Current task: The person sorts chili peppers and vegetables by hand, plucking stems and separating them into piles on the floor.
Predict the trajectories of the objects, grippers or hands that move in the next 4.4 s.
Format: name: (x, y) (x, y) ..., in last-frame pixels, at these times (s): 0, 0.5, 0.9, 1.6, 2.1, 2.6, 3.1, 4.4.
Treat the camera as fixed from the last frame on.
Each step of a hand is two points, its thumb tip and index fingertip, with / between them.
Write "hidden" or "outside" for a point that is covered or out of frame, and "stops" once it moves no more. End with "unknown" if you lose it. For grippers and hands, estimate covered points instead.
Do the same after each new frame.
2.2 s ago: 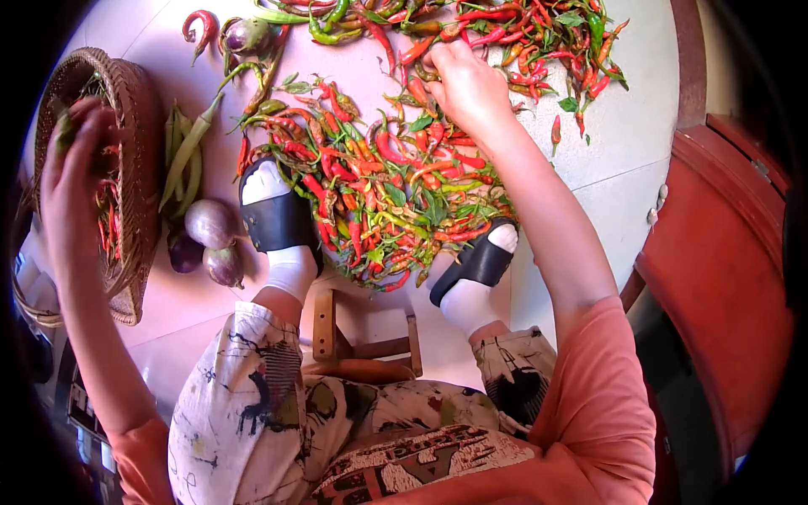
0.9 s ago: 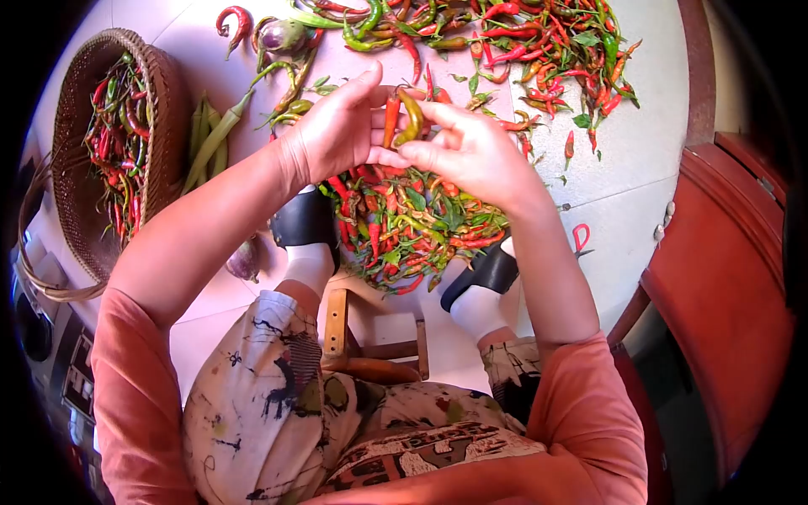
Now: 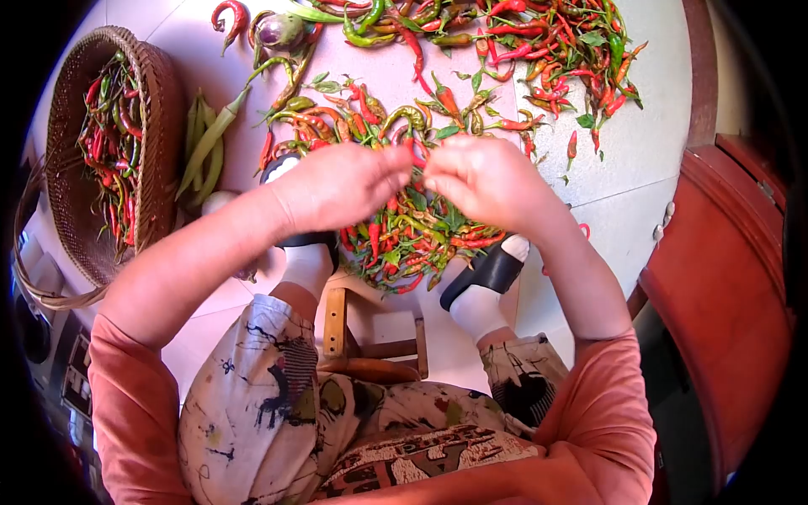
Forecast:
long red chili with green stem: (414, 48) (414, 48) (414, 48) (416, 40) (392, 69) (382, 93) hidden hidden
olive green chili: (407, 115) (407, 115) (397, 115) (383, 117) (356, 77) (350, 102) hidden hidden
brownish green chili: hidden hidden hidden hidden (460, 70) (460, 70) (460, 70) (396, 99)
left hand: (401, 182)/(398, 176) (336, 180)/(332, 172) (405, 116)/(414, 102) (401, 137)/(403, 122) (384, 60)/(391, 71) (377, 105)/(386, 100) unknown
right hand: (435, 185)/(441, 177) (518, 217)/(515, 205) (423, 79)/(433, 72) (411, 55)/(426, 54) (395, 103)/(390, 113) (390, 123)/(401, 110) (461, 70)/(465, 57) (384, 103)/(387, 87)

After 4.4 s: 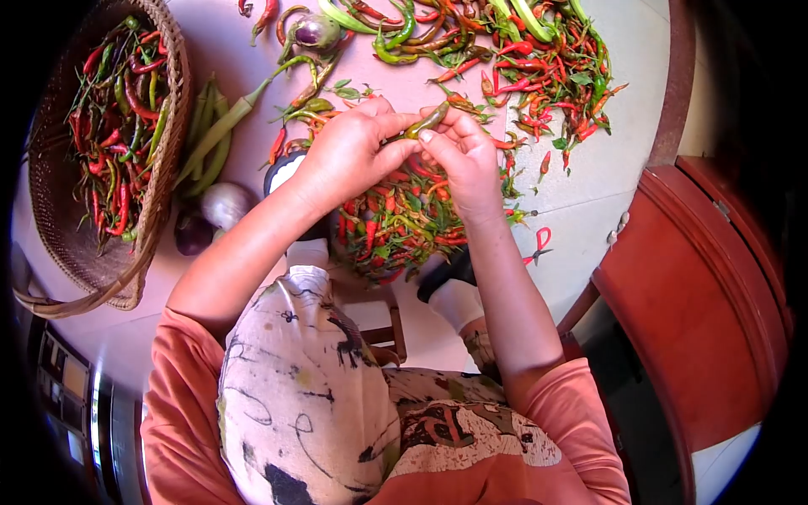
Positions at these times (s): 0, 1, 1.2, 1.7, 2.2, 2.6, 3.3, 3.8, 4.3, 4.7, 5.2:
slender orange-red chili: (457, 71) (453, 98) (441, 103) hidden hidden hidden hidden hidden hidden hidden hidden
small bunch of green and red chilies: hidden hidden hidden (464, 95) (455, 91) (391, 127) (384, 120) (377, 133) (373, 131) (371, 122) (353, 126)
left hand: (410, 149)/(423, 114) (407, 121)/(403, 115) (424, 102)/(426, 99) (408, 151)/(418, 133) (431, 121)/(426, 110) (397, 99)/(405, 101) (390, 92)/(403, 91) (393, 104)/(406, 102) (386, 104)/(402, 101) (372, 76)/(397, 87) (346, 71)/(386, 99)
right hand: (425, 129)/(426, 114) (468, 92)/(465, 97) (458, 101)/(454, 106) (484, 90)/(490, 79) (460, 101)/(465, 92) (453, 34)/(469, 35) (469, 51)/(473, 49) (459, 36)/(465, 34) (450, 42)/(464, 38) (466, 87)/(464, 79) (420, 62)/(421, 50)

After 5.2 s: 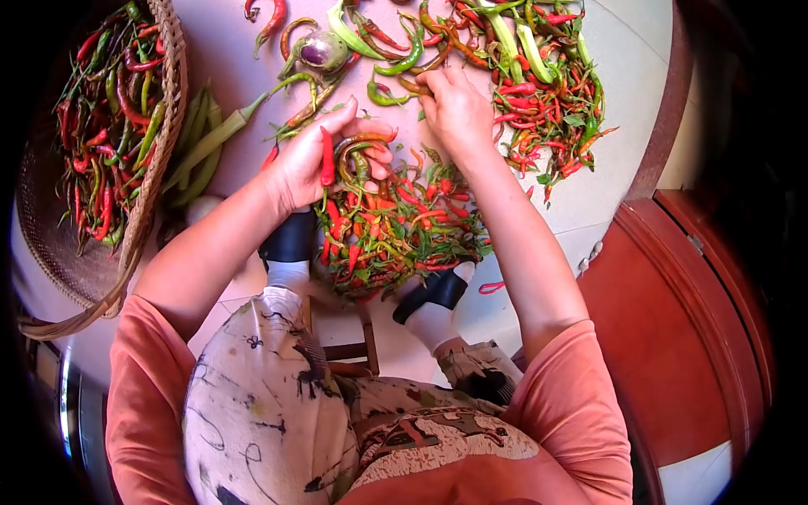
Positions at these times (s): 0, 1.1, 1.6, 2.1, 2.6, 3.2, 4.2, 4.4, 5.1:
round purple-green eggplant: (322, 50) (322, 50) (322, 50) (322, 50) (322, 50) (322, 50) (322, 50) (322, 50) (305, 69)
curved light green chili: (383, 100) (404, 92) (348, 161) (345, 148) (365, 152) (391, 149) (391, 195) stops
glossy bent green chili: (412, 58) (412, 58) (412, 58) (412, 58) (412, 58) (412, 58) (412, 58) (402, 43) (430, 63)
small bunch of green and red chilies: (351, 158) (71, 132) hidden hidden hidden hidden hidden hidden hidden
right hand: (423, 95)/(425, 82) (396, 106)/(404, 96) (355, 176)/(359, 156) (392, 163)/(383, 154) (414, 171)/(399, 170) (438, 175)/(425, 169) (417, 53)/(438, 57) (398, 49)/(419, 49) (422, 77)/(441, 78)

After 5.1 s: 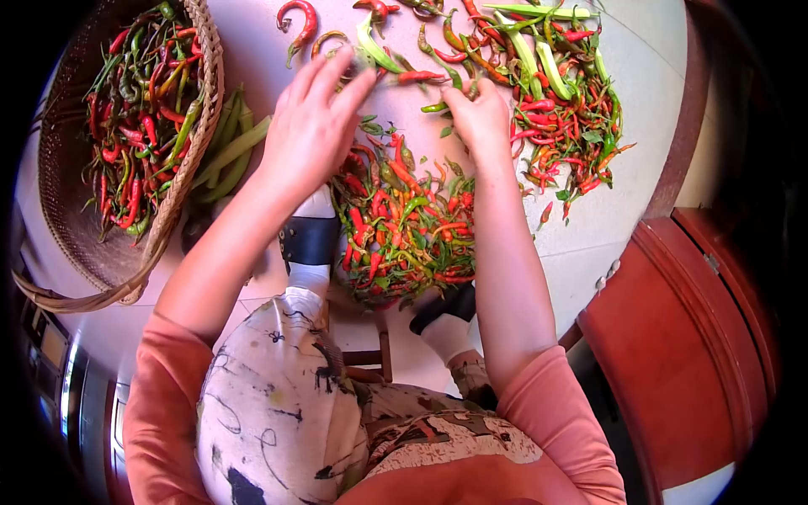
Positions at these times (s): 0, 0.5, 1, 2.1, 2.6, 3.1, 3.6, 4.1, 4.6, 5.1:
round purple-green eggplant: (335, 81) (322, 95) (296, 89) (272, 119) stops
hook-shaped red chili: (309, 16) (309, 16) (309, 16) (309, 16) (309, 16) (309, 16) (309, 16) (300, 1) (319, 54) (265, 87)
glossy bent green chili: (453, 78) (443, 86) (430, 74) (460, 173) (441, 179) (428, 181) (334, 200) hidden hidden hidden
thin curved orange chili: (323, 38) (323, 38) (323, 38) (384, 93) (409, 134) (410, 152) (272, 156) hidden hidden hidden
left hand: (347, 112)/(366, 78) (320, 115)/(326, 78) (302, 107)/(292, 71) (373, 125)/(361, 118) (389, 145)/(384, 134) (390, 162)/(393, 143) (332, 166)/(337, 180) (306, 28)/(294, 23) (303, 73)/(341, 67) (247, 121)/(287, 88)
right hand: (446, 92)/(464, 94) (431, 98)/(438, 88) (428, 86)/(437, 67) (456, 138)/(442, 130) (439, 144)/(434, 132) (434, 150)/(431, 139) (346, 133)/(342, 118) (406, 65)/(407, 53) (375, 20)/(393, 10) (373, 23)/(388, 8)

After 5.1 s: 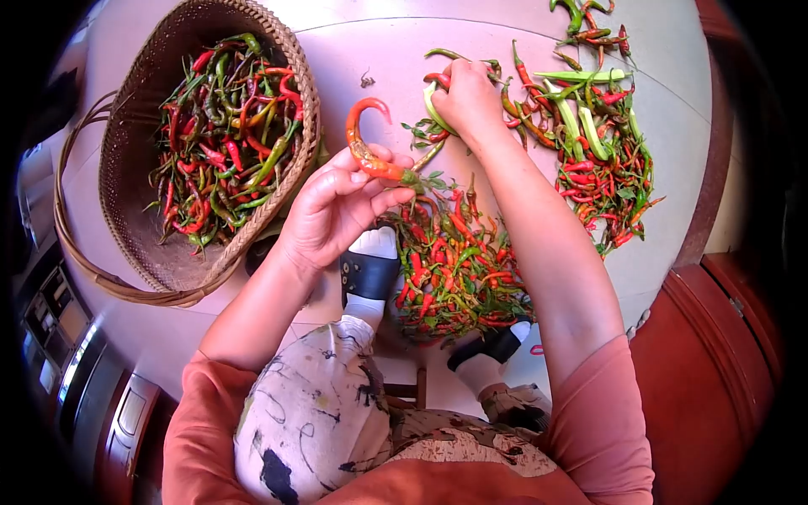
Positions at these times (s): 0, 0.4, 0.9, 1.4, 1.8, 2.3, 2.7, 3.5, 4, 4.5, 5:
hook-shaped red chili: (357, 141) (298, 152) (199, 99) stops
curved pale green okra pod: (434, 111) (434, 111) (434, 111) (434, 111) (434, 111) (417, 109) (387, 127) (382, 140) (379, 147) stops
short red chili: (439, 80) (463, 77) (471, 168) (506, 124) hidden hidden hidden hidden hidden hidden hidden
left hand: (354, 175)/(385, 151) (278, 171)/(316, 147) (411, 126)/(461, 148) (430, 159)/(444, 166) (436, 142)/(439, 133) (402, 123)/(393, 120) (382, 138)/(371, 136) (427, 159)/(423, 153) (395, 196)/(408, 184) (429, 210)/(428, 211) (437, 244)/(438, 243)
right hand: (442, 88)/(454, 74) (457, 90)/(469, 79) (489, 177)/(478, 146) (519, 137)/(520, 125) (514, 133)/(523, 125) (479, 133)/(488, 126) (450, 119)/(461, 126) (469, 149)/(467, 154) (501, 199)/(486, 206) (500, 228)/(486, 212) (487, 244)/(478, 232)

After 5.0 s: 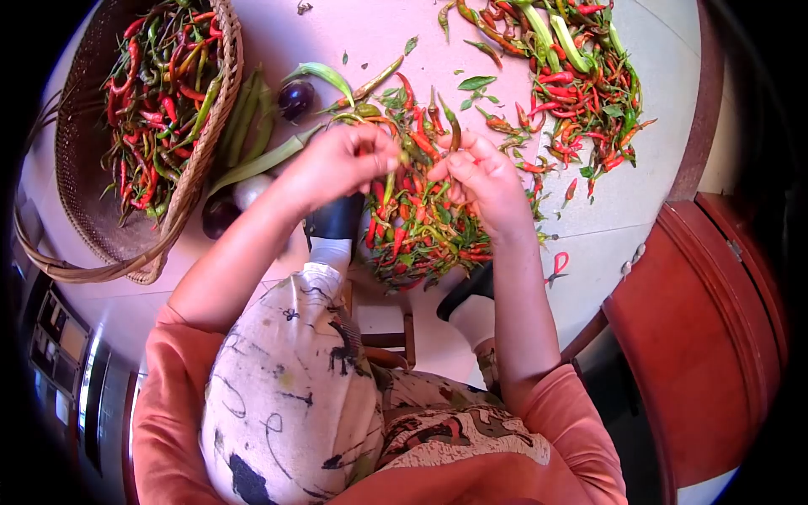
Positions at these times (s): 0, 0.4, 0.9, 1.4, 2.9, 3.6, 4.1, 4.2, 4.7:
handful of orange-green chilies: hidden (372, 113) (388, 172) (386, 203) (389, 117) (405, 98) (397, 105) (396, 107) (402, 97)
left hand: (393, 162)/(395, 162) (369, 138)/(374, 129) (372, 185)/(379, 174) (392, 180)/(406, 189) (401, 120)/(408, 115) (422, 83)/(437, 80) (417, 88)/(417, 93) (415, 88)/(418, 92) (422, 73)/(434, 72)
right hand: (453, 154)/(441, 143) (454, 166)/(447, 160) (459, 163)/(453, 155) (464, 158)/(451, 148) (505, 46)/(510, 33) (499, 87)/(498, 74) (484, 51)/(492, 44) (489, 45)/(491, 46) (508, 34)/(515, 34)

